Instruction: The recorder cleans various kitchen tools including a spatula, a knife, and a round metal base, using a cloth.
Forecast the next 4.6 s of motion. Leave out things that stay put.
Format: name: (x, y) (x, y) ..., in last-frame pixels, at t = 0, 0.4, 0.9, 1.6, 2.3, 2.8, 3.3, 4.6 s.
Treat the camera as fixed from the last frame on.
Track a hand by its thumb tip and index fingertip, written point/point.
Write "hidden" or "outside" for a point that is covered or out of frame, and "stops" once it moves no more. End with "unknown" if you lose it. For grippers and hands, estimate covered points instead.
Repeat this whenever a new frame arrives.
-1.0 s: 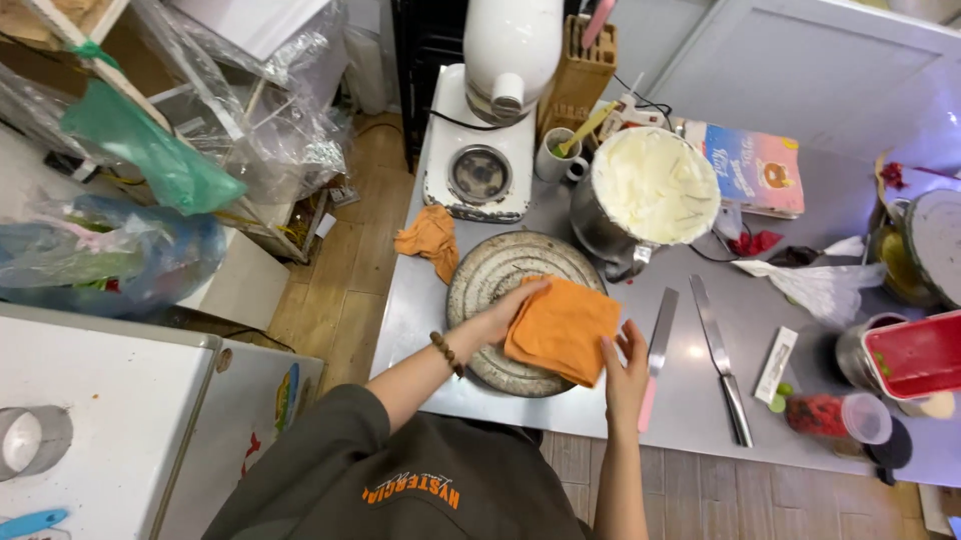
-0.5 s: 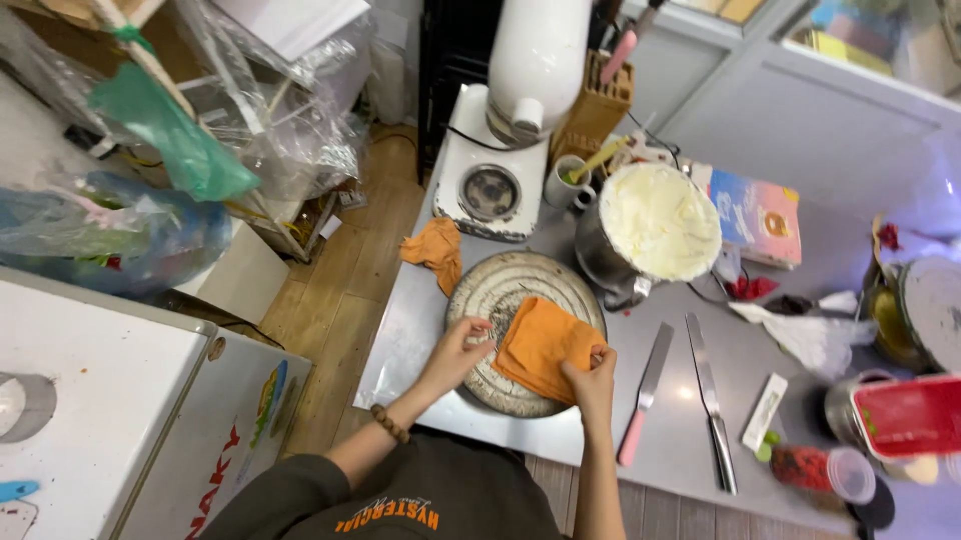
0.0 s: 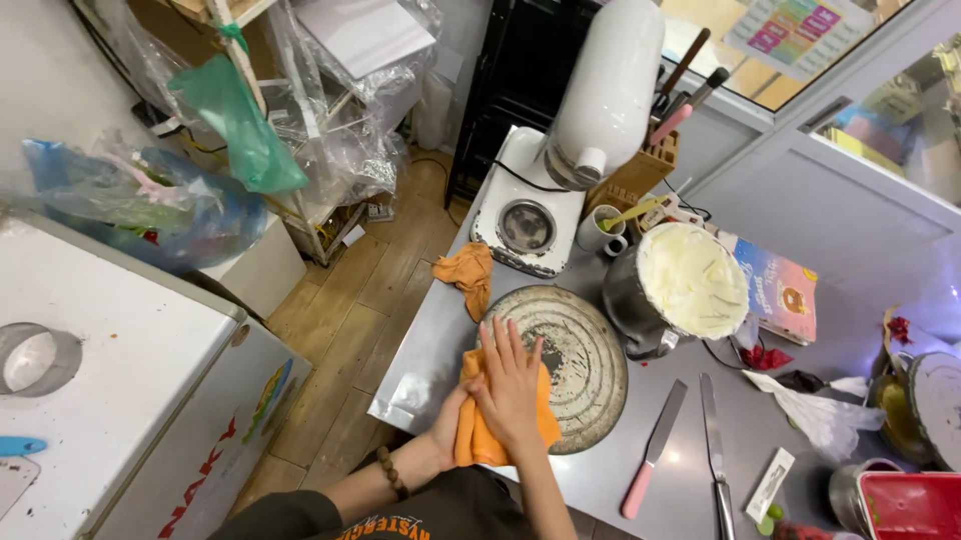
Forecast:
folded orange cloth: (503, 408) (464, 382) (442, 357) (410, 393) (414, 362) (407, 338) hidden hidden
round metal cake turntable: (553, 369) (553, 369) (553, 369) (553, 369) (553, 369) (539, 376) (648, 429) hidden
left hand: (475, 372)/(511, 373) (445, 359)/(487, 353) (403, 334)/(437, 327) (408, 379)/(412, 358) (451, 358)/(446, 329) (452, 358)/(446, 347) (570, 459)/(604, 424) outside
right hand: (471, 374)/(487, 324) (478, 362)/(511, 321) (410, 436)/(402, 392) (439, 362)/(442, 354) (539, 461)/(535, 454) (571, 424)/(560, 418) outside unknown

